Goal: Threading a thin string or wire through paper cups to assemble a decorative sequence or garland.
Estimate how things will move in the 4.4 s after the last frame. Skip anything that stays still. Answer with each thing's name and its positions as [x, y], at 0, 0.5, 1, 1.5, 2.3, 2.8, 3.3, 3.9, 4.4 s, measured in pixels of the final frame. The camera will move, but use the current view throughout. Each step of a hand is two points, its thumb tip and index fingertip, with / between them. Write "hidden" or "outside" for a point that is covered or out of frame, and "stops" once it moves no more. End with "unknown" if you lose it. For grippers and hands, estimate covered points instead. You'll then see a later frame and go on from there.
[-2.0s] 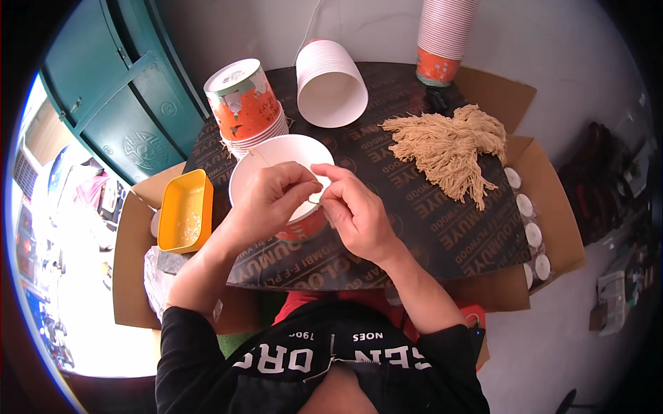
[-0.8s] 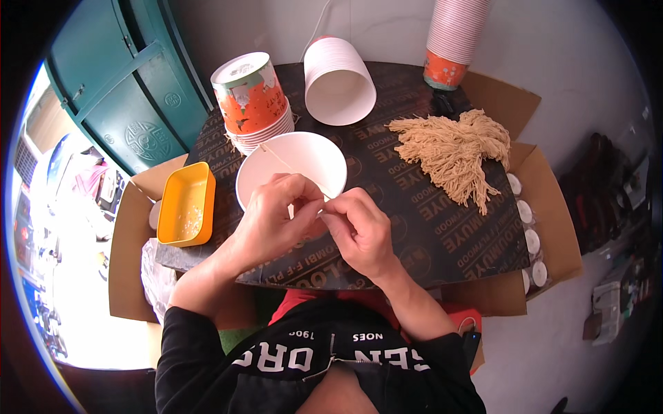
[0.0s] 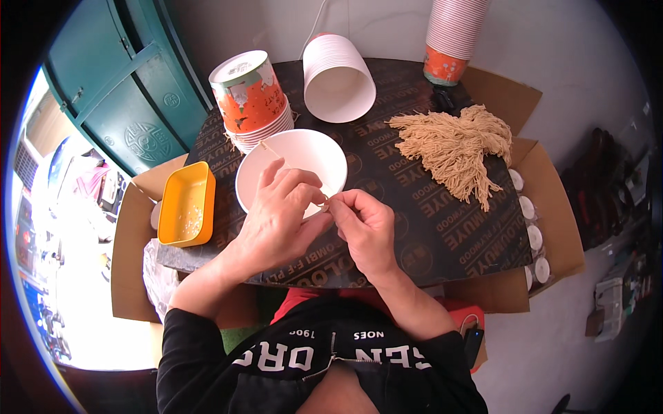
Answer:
orange paper bucket: [291, 179] [296, 179] [303, 178] [315, 167] [162, 96] [228, 52] [247, 85] stops
thin beige string: [295, 171] [334, 179] [345, 174] [347, 186] [170, 150] hidden hidden hidden hidden
left hand: [316, 214]/[319, 201] [309, 214]/[310, 215] [304, 224]/[301, 223] [259, 168]/[244, 159] [146, 79]/[146, 75] [260, 65]/[256, 65] [289, 129]/[281, 127] [320, 126]/[306, 103] [326, 129]/[317, 107]
right hand: [333, 202]/[327, 208] [356, 185]/[358, 192] [360, 183]/[362, 190] [338, 217]/[345, 218] [431, 218]/[424, 212] [429, 232]/[420, 231] [422, 220]/[414, 222] [379, 108]/[386, 95] [379, 94]/[385, 92]

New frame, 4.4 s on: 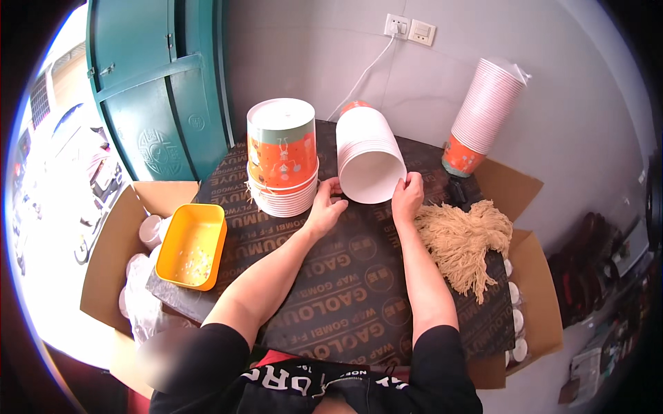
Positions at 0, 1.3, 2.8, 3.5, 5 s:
orange paper bucket: [371, 172] [357, 287] [372, 282] [388, 284] [323, 254]
left hand: [345, 204]/[340, 179] [330, 209]/[336, 212] [351, 316]/[353, 311] [342, 312]/[342, 309] [163, 222]/[160, 218]
right hand: [401, 179]/[407, 178] [386, 312]/[390, 306] [360, 320]/[367, 313] [351, 317]/[356, 314] [469, 304]/[470, 300]

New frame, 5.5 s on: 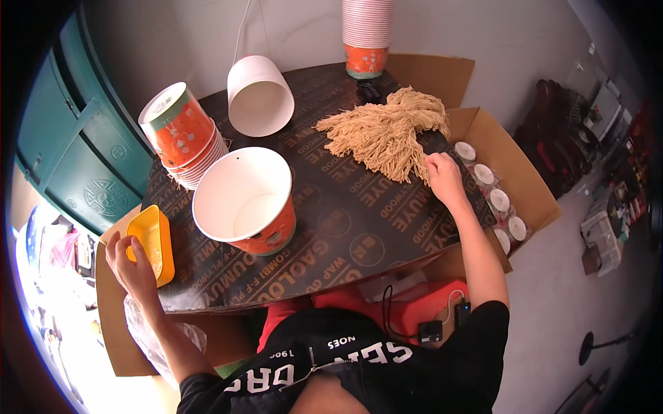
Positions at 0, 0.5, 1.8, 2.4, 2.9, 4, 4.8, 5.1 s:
thin beige string: hidden [422, 176] [329, 225] [341, 213] [333, 231] [326, 225] [315, 228] [321, 227]
left hand: [129, 241]/[127, 241] [194, 254]/[187, 215] [279, 266]/[270, 245] [307, 270]/[299, 238] [281, 262]/[284, 266] [240, 246]/[237, 266] [270, 270]/[248, 266] [266, 267]/[263, 265]
right hand: [425, 162]/[428, 164] [416, 162]/[418, 171] [337, 208]/[327, 220] [334, 216]/[321, 229] [341, 218]/[345, 212] [277, 251]/[281, 254] [285, 265]/[290, 267] [281, 272]/[282, 271]

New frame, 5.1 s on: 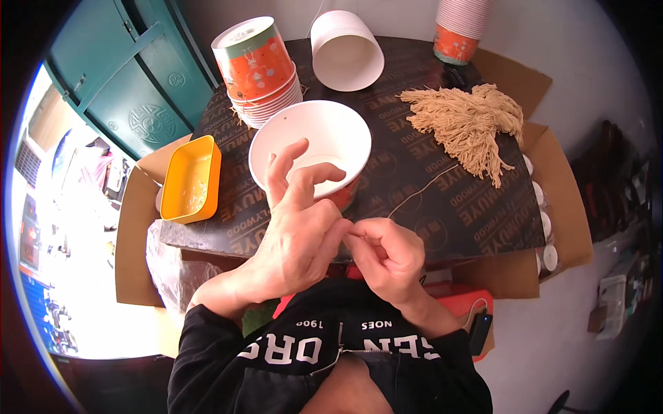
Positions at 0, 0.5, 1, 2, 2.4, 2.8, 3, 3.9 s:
thin beige string: [408, 199] [408, 199] [410, 196] [408, 197] [403, 198] [407, 198] [411, 196] [361, 160]
left hand: [337, 226]/[334, 223] [319, 214]/[327, 207] [298, 170]/[307, 161] [338, 189]/[344, 187] [324, 169]/[322, 169] [337, 158]/[338, 175] [342, 163]/[341, 176] [350, 182]/[349, 178]
right hand: [350, 235]/[353, 234] [352, 219]/[354, 223] [353, 199]/[353, 203] [349, 200]/[354, 203] [350, 209]/[358, 196] [351, 200]/[351, 201] [358, 200]/[359, 201] [377, 175]/[368, 159]

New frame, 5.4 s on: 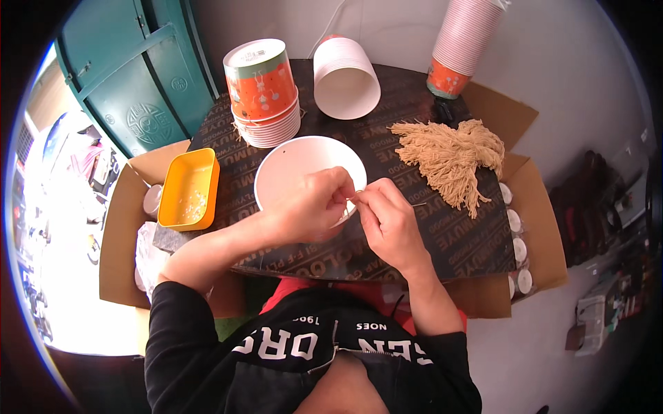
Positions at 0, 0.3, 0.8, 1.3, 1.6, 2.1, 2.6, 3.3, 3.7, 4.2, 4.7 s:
orange paper bucket: [311, 187] [309, 185] [308, 182] [306, 180] [306, 181] [306, 181] [302, 178] [306, 180] [303, 180] stops
thin beige string: [356, 198] [354, 191] [354, 201] [353, 197] [353, 198] [355, 206] [355, 195] [349, 208] [351, 214] [348, 220] [354, 212]
left hand: [340, 206]/[345, 197] [339, 206]/[339, 200] [343, 208]/[343, 200] [343, 205]/[342, 199] [340, 204]/[341, 199] [332, 194]/[330, 197] [325, 188]/[321, 187] [337, 211]/[335, 203] [339, 213]/[330, 208] [341, 210]/[337, 208] [325, 204]/[323, 202]
right hand: [360, 206]/[357, 199] [361, 204]/[357, 193] [355, 209]/[352, 202] [356, 206]/[348, 194] [354, 206]/[353, 203] [352, 223]/[353, 217] [355, 224]/[352, 218] [350, 203]/[344, 211] [354, 204]/[343, 215] [353, 214]/[341, 212] [362, 214]/[369, 215]

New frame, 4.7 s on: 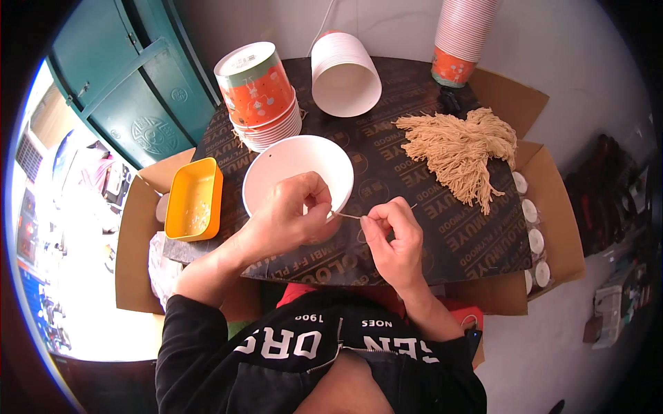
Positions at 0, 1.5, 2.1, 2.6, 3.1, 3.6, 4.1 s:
thin beige string: [355, 217] [372, 195] [363, 190] [342, 182] [344, 175] stops
left hand: [324, 211]/[322, 209] [327, 207]/[332, 190] [348, 246]/[347, 247] [328, 239]/[324, 237] [293, 182]/[289, 189] [294, 178]/[291, 183] [319, 195]/[329, 188]
right hand: [364, 219]/[371, 220] [417, 198]/[402, 202] [392, 203]/[385, 195] [343, 233]/[341, 227] [346, 211]/[353, 215] [345, 211]/[352, 218] [343, 211]/[348, 211]

